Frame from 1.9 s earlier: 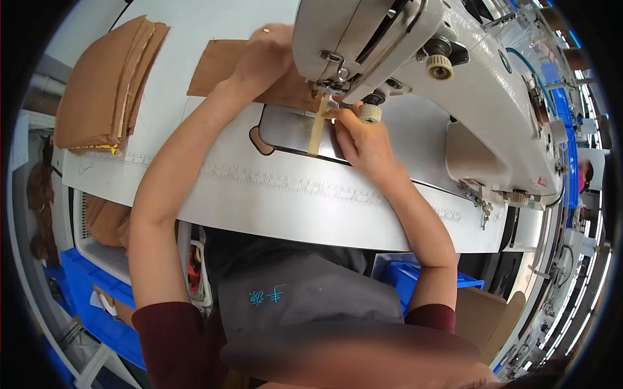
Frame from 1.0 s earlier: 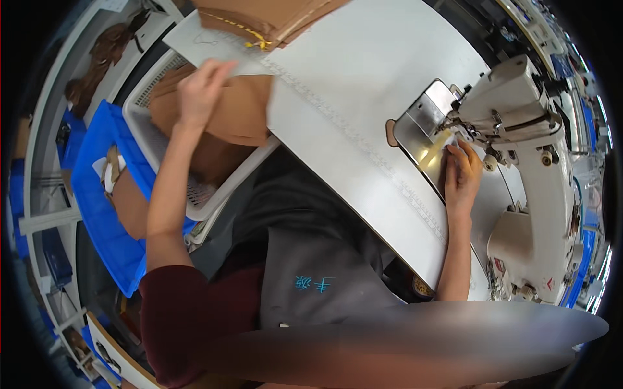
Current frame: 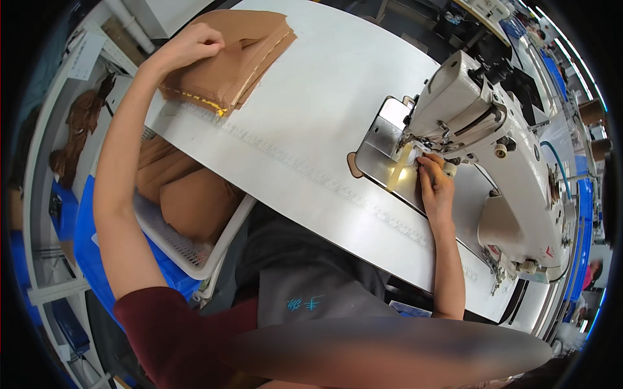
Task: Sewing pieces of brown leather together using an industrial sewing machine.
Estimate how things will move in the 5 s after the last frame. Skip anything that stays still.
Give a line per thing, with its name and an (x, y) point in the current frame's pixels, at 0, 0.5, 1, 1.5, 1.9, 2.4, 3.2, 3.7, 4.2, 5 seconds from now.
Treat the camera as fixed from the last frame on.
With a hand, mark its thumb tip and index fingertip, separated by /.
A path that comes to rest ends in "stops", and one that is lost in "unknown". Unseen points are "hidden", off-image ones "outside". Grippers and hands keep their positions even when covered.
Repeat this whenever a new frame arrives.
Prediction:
brown leather piece: (224, 58) (227, 55) (230, 52) (335, 175) (330, 161) (339, 159) (339, 160) (338, 159) (335, 154) (341, 133)
left hand: (217, 49)/(213, 49) (222, 47)/(219, 45) (263, 81)/(274, 75) (316, 246)/(329, 225) (371, 159)/(372, 151) (375, 153)/(367, 144) (379, 154)/(367, 143) (378, 154)/(366, 144) (374, 169)/(382, 158) (382, 154)/(393, 142)
right hand: (423, 169)/(421, 160) (422, 167)/(421, 160) (423, 170)/(422, 163) (386, 213)/(387, 192) (376, 202)/(378, 184) (388, 202)/(388, 189) (397, 196)/(397, 176) (397, 196)/(396, 177) (395, 200)/(390, 176) (404, 175)/(399, 156)

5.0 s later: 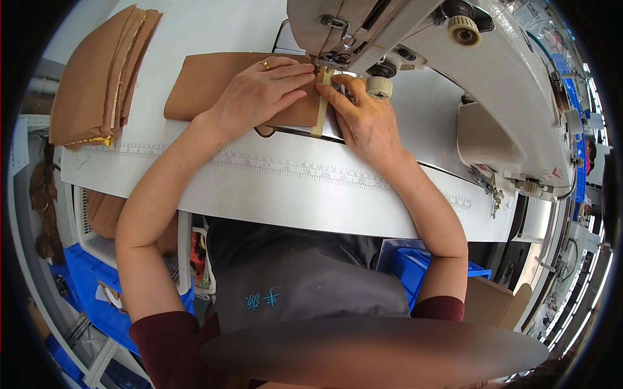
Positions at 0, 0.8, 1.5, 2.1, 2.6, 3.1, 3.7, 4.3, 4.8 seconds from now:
brown leather piece: (238, 89) (240, 64) (240, 41) (247, 178) (245, 133) (239, 131) (242, 136) (242, 136) (236, 129)
left hand: (298, 93)/(308, 73) (301, 72)/(307, 58) (297, 40)/(300, 32) (235, 162)/(243, 127) (244, 114)/(249, 86) (284, 129)/(295, 109) (295, 104)/(291, 95) (298, 97)/(296, 93) (288, 132)/(298, 111)
right hand: (337, 107)/(320, 87) (341, 115)/(321, 101) (345, 92)/(329, 73) (351, 90)/(350, 75) (331, 203)/(308, 183) unknown

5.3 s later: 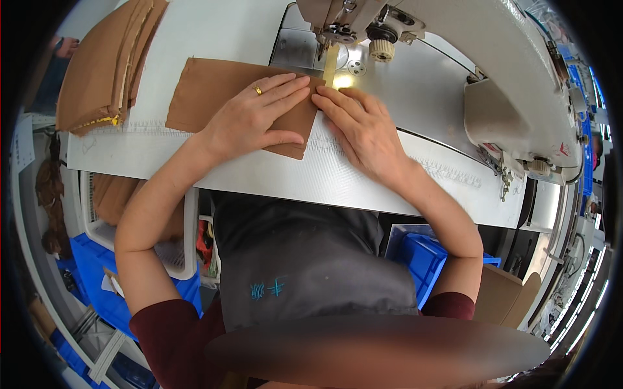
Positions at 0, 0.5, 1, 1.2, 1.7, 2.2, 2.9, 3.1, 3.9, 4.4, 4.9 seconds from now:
brown leather piece: (241, 104) (247, 91) (247, 82) (246, 82) (249, 48) (252, 32) (254, 34) (251, 35) (255, 30) stops
left hand: (293, 133)/(307, 87) (306, 88)/(314, 64) (305, 78)/(317, 55) (304, 78)/(317, 57) (308, 42)/(310, 35) (313, 30)/(314, 26) (317, 32)/(313, 26) (317, 29)/(318, 22) (301, 69)/(316, 54) stops
right hand: (337, 127)/(320, 99) (334, 91)/(327, 68) (336, 86)/(330, 64) (337, 124)/(316, 104) (345, 93)/(323, 77) (346, 82)/(333, 63) (350, 82)/(332, 61) (351, 81)/(333, 63) (580, 177)/(580, 173) (587, 154)/(582, 151) (582, 158)/(580, 155)

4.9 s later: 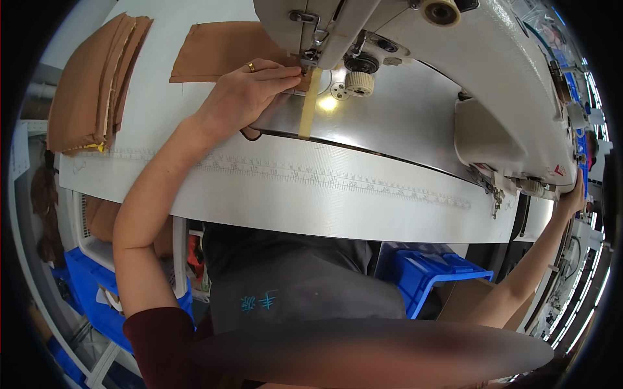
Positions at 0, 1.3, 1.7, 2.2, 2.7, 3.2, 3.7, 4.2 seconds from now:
brown leather piece: (234, 53) (121, 243) (136, 241) stops
brown leather piece: hidden hidden hidden hidden hidden (215, 154) (226, 164) (219, 158)
brown leather piece: hidden hidden hidden hidden hidden hidden (201, 115) (63, 122)
left hand: (280, 93)/(293, 79) (104, 212)/(105, 210) (139, 198)/(137, 189) (82, 90)/(81, 89) (67, 78)/(74, 71) (257, 160)/(255, 160) (172, 133)/(181, 122) (72, 88)/(74, 73)
right hand: (578, 167)/(576, 164) (410, 104)/(411, 85) (416, 108)/(417, 90) (420, 104)/(420, 89) (413, 105)/(412, 91) (321, 185)/(311, 161) (291, 176)/(277, 147) (291, 191)/(276, 160)

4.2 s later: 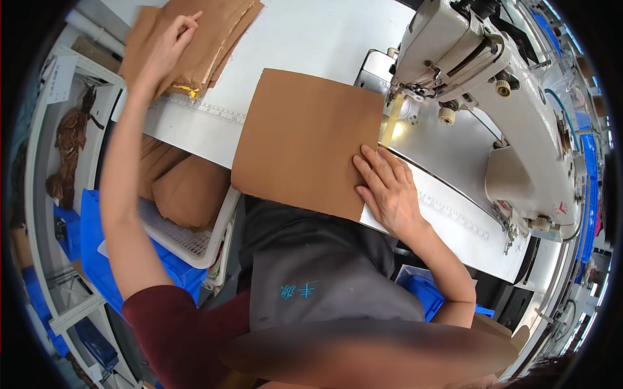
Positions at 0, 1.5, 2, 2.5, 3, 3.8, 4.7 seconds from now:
brown leather piece: (310, 141) (332, 122) (333, 121) (333, 121) (333, 121) (330, 95) (331, 89)
brown leather piece: (167, 47) (195, 34) stops
left hand: (179, 24)/(183, 13) (351, 104)/(338, 97) (352, 105)/(338, 98) (352, 105)/(339, 98) (351, 106)/(338, 97) (370, 114)/(386, 102) (373, 118)/(383, 99)
right hand: (361, 187)/(360, 157) (396, 163)/(397, 147) (397, 160)/(397, 142) (396, 159)/(397, 141) (396, 164)/(386, 136) (399, 139)/(391, 116) (394, 152)/(384, 135)

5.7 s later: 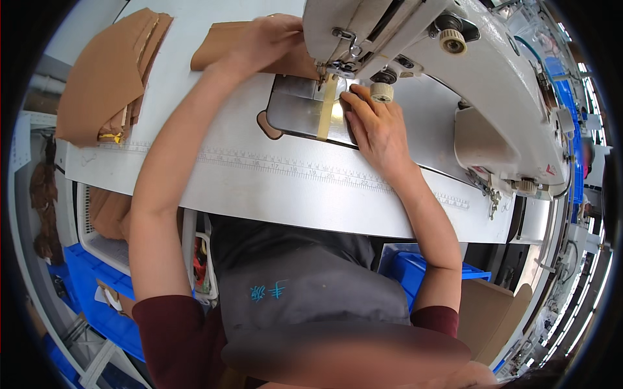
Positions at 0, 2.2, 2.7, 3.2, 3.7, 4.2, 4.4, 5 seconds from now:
brown leather piece: (251, 51) (238, 131) (238, 131) (245, 113) (247, 105) (249, 97) (249, 81) (254, 62)
left hand: (288, 45)/(296, 35) (279, 170)/(282, 143) (285, 159)/(281, 143) (307, 122)/(312, 93) (309, 111)/(315, 86) (305, 97)/(314, 80) (306, 80)/(311, 69) (309, 61)/(308, 56)
right hand: (350, 114)/(348, 98) (332, 146)/(318, 125) (319, 156)/(305, 131) (338, 113)/(327, 91) (338, 112)/(330, 91) (336, 141)/(318, 125) (339, 129)/(322, 113) (344, 110)/(334, 95)

